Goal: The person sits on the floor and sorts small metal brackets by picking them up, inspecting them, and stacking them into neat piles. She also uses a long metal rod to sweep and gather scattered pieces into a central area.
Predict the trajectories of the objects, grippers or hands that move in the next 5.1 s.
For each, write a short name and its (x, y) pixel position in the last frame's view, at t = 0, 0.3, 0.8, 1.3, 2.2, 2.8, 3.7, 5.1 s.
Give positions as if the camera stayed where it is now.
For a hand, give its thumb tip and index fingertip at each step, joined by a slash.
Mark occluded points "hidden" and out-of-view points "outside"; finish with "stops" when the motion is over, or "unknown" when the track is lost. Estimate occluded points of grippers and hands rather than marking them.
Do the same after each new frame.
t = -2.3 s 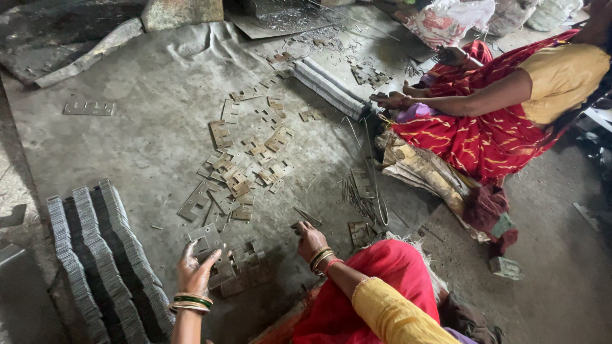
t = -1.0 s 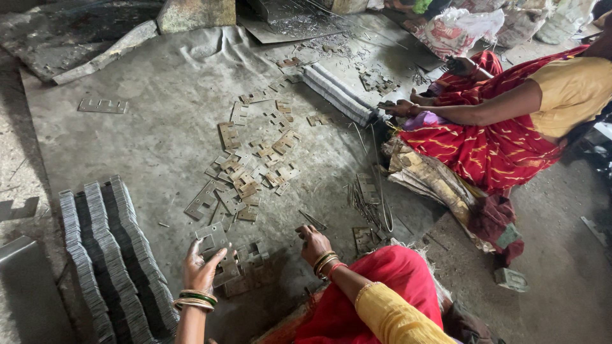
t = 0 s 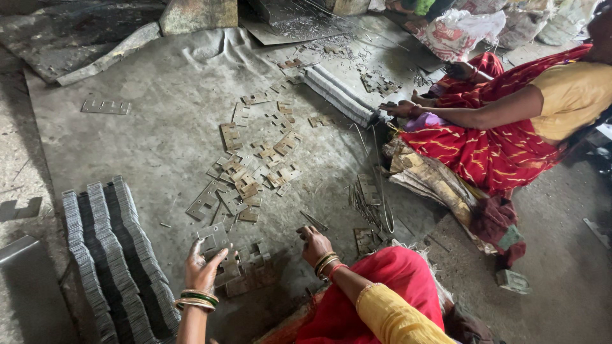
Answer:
long bent metal rod with hooked ends: (379, 179) (379, 179) (379, 179) (379, 179) (379, 179) (379, 179) (352, 185) (337, 175)
small stack of grey notched metal brackets: (219, 254) (219, 253) (218, 254) (218, 254) (218, 256) (216, 259) (211, 272) (214, 274)
left hand: (225, 250)/(215, 236) (225, 250)/(214, 236) (225, 251)/(214, 236) (224, 250)/(214, 235) (224, 248)/(211, 235) (222, 249)/(206, 235) (221, 261)/(205, 250) (227, 263)/(210, 249)
right hand: (308, 244)/(299, 231) (308, 244)/(300, 231) (309, 245)/(299, 232) (308, 244)/(299, 232) (309, 243)/(299, 230) (307, 243)/(299, 231) (384, 218)/(394, 208) (355, 210)/(361, 212)

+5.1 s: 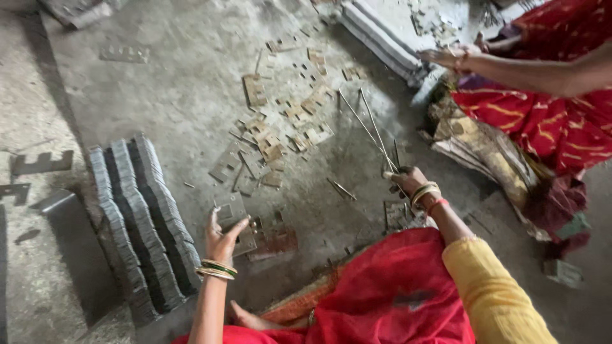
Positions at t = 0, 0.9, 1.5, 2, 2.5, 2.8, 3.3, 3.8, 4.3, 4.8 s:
long bent metal rod with hooked ends: (373, 134) (375, 122) (467, 194) (436, 173) (382, 128) (389, 90) (360, 122) (350, 138) (355, 119) (364, 123)
small stack of grey notched metal brackets: (234, 227) (226, 216) (225, 217) (225, 217) (225, 217) (225, 219) (224, 217) (230, 219) (230, 219) (225, 221)
small rusty notched metal bracket: (354, 74) (354, 74) (354, 74) (354, 74) (354, 74) (354, 74) (335, 87) (330, 100) hidden hidden
left hand: (247, 218)/(230, 202) (237, 214)/(224, 199) (235, 214)/(220, 198) (236, 214)/(218, 198) (236, 214)/(222, 199) (236, 216)/(224, 202) (236, 214)/(224, 199) (241, 215)/(227, 200) (241, 215)/(230, 202) (236, 217)/(224, 203)
right hand: (387, 173)/(392, 175) (403, 170)/(403, 154) (515, 263)/(516, 247) (473, 225)/(470, 213) (405, 160)/(405, 150) (402, 131)/(403, 123) (390, 177)/(385, 158) (378, 197)/(373, 176) (366, 177)/(371, 162) (359, 174)/(374, 165)

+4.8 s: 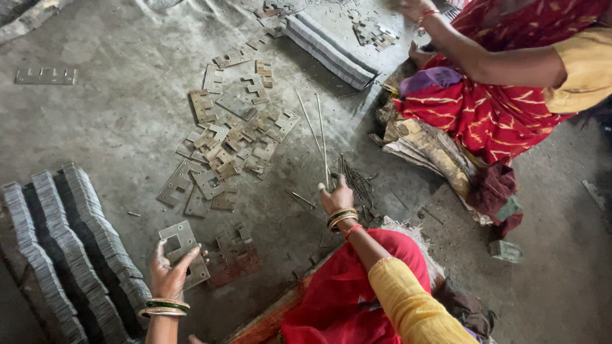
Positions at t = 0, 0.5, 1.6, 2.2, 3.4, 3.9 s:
long bent metal rod with hooked ends: (318, 139) (313, 144) (303, 139) (312, 140) (268, 38) (272, 46)
small stack of grey notched metal brackets: (185, 254) (186, 253) (179, 252) (177, 246) (170, 270) (175, 272)
left hand: (196, 249)/(182, 235) (198, 247)/(182, 233) (191, 251)/(176, 236) (190, 240)/(173, 230) (182, 262)/(157, 254) (185, 267)/(166, 258)
right hand: (321, 186)/(335, 175) (311, 193)/(328, 179) (303, 191)/(322, 176) (315, 179)/(325, 165) (268, 77)/(276, 72) (274, 90)/(281, 86)

